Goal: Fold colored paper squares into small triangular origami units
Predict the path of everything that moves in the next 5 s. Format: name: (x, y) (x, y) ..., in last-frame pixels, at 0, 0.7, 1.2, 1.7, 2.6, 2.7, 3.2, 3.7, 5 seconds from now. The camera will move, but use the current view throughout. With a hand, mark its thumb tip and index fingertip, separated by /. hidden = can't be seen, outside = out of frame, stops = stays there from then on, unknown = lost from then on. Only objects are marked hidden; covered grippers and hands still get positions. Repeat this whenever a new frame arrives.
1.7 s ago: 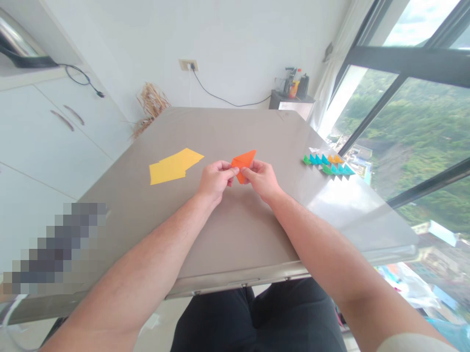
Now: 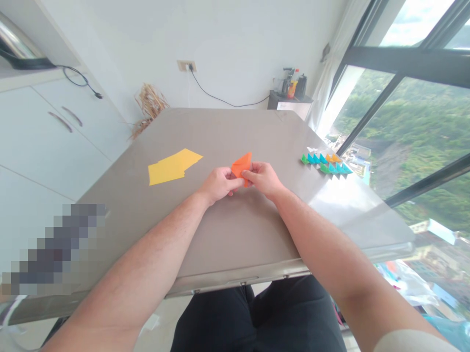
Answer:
orange folded paper: (243, 167) (238, 170) (240, 170) (240, 171) (241, 175) (241, 176) (243, 177) (242, 175) (240, 170)
left hand: (245, 179)/(242, 180) (238, 171)/(236, 166) (238, 172)/(237, 161) (238, 172)/(237, 164) (236, 177)/(235, 171) (238, 177)/(236, 172) (241, 176)/(238, 172) (240, 174)/(236, 171) (234, 166)/(234, 165)
right hand: (245, 176)/(245, 178) (246, 177)/(244, 178) (248, 170)/(244, 161) (249, 170)/(245, 166) (248, 176)/(249, 173) (249, 176)/(249, 173) (249, 174)/(249, 171) (250, 174)/(241, 170) (246, 162)/(256, 163)

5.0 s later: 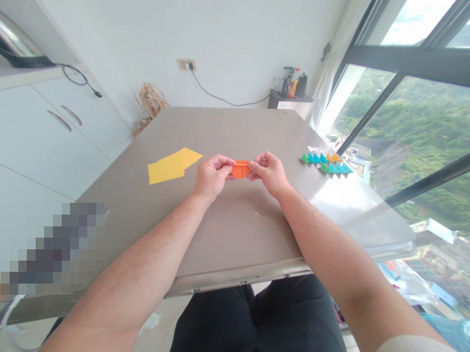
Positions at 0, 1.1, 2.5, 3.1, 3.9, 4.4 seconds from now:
left hand: (234, 166)/(234, 165) (237, 167)/(232, 154) (234, 162)/(231, 168) (237, 166)/(232, 169) (240, 170)/(236, 171) (232, 163)/(230, 167)
right hand: (246, 161)/(257, 163) (245, 170)/(247, 172) (244, 171)/(247, 174) (244, 171)/(247, 172) (244, 167)/(248, 172) (246, 166)/(251, 170)

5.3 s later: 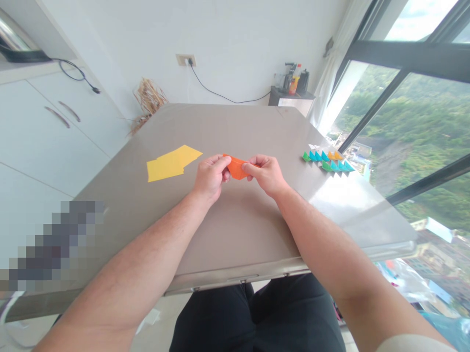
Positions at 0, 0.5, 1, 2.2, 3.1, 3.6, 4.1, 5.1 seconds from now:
left hand: (231, 159)/(227, 169) (238, 164)/(233, 171) (239, 161)/(236, 166) (225, 156)/(221, 172) (235, 164)/(230, 161) (231, 165)/(231, 160) (230, 165)/(228, 161) (238, 167)/(235, 165)
right hand: (243, 166)/(248, 171) (243, 167)/(248, 172) (245, 166)/(250, 172) (250, 159)/(251, 162) (246, 166)/(242, 164) (247, 165)/(243, 160) (250, 169)/(246, 163) (247, 167)/(243, 159)

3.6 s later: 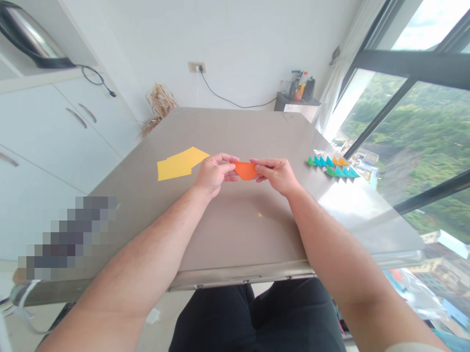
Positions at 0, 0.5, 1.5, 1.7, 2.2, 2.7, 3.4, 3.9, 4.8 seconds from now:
left hand: (237, 167)/(238, 161) (236, 166)/(235, 163) (245, 169)/(241, 167) (246, 169)/(243, 167) (248, 168)/(244, 168) (248, 170)/(244, 170) (250, 169)/(244, 168) (248, 164)/(244, 168) (246, 163)/(244, 167)
right hand: (253, 167)/(249, 162) (256, 171)/(252, 165) (253, 169)/(249, 162) (250, 168)/(249, 169) (250, 172)/(248, 171) (250, 172)/(248, 171) (251, 169)/(251, 171) stops

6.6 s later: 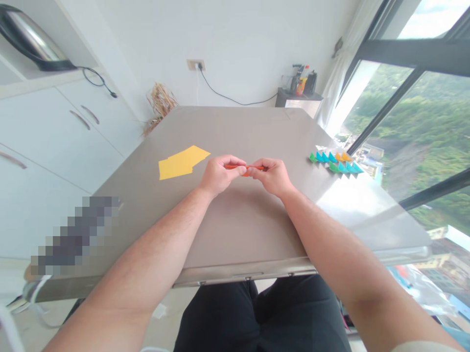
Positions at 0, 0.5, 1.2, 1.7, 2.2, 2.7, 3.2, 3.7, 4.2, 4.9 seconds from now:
orange folded paper: (247, 170) (244, 169) (245, 168) (247, 169) (247, 172) (246, 168) (244, 169) (242, 162) (247, 167) (247, 167)
left hand: (248, 168)/(245, 166) (245, 166)/(243, 167) (243, 165)/(242, 166) (244, 167)/(243, 166) (247, 169)/(245, 169) (240, 164)/(236, 164) (237, 162)/(232, 164) (242, 157)/(244, 157) (251, 166)/(249, 159) (250, 167)/(249, 159)

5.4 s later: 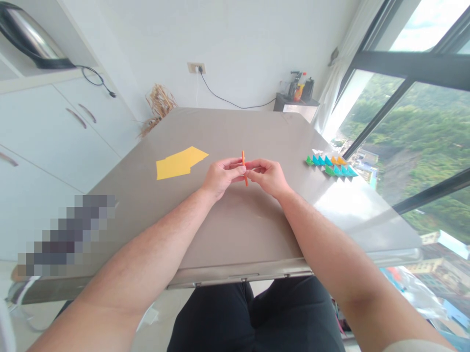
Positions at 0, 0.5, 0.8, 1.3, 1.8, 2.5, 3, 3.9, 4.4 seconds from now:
left hand: (249, 168)/(247, 160) (247, 168)/(245, 160) (251, 169)/(246, 162) (248, 167)/(246, 161) (247, 168)/(246, 163) (237, 163)/(241, 163) (237, 161)/(240, 155) (248, 169)/(246, 169) (247, 169)/(243, 167)
right hand: (244, 172)/(244, 169) (248, 171)/(245, 169) (251, 172)/(246, 160) (255, 170)/(245, 171) (250, 171)/(240, 173) (244, 174)/(237, 175) (246, 173)/(243, 176) (249, 168)/(244, 173) (248, 168)/(248, 171)

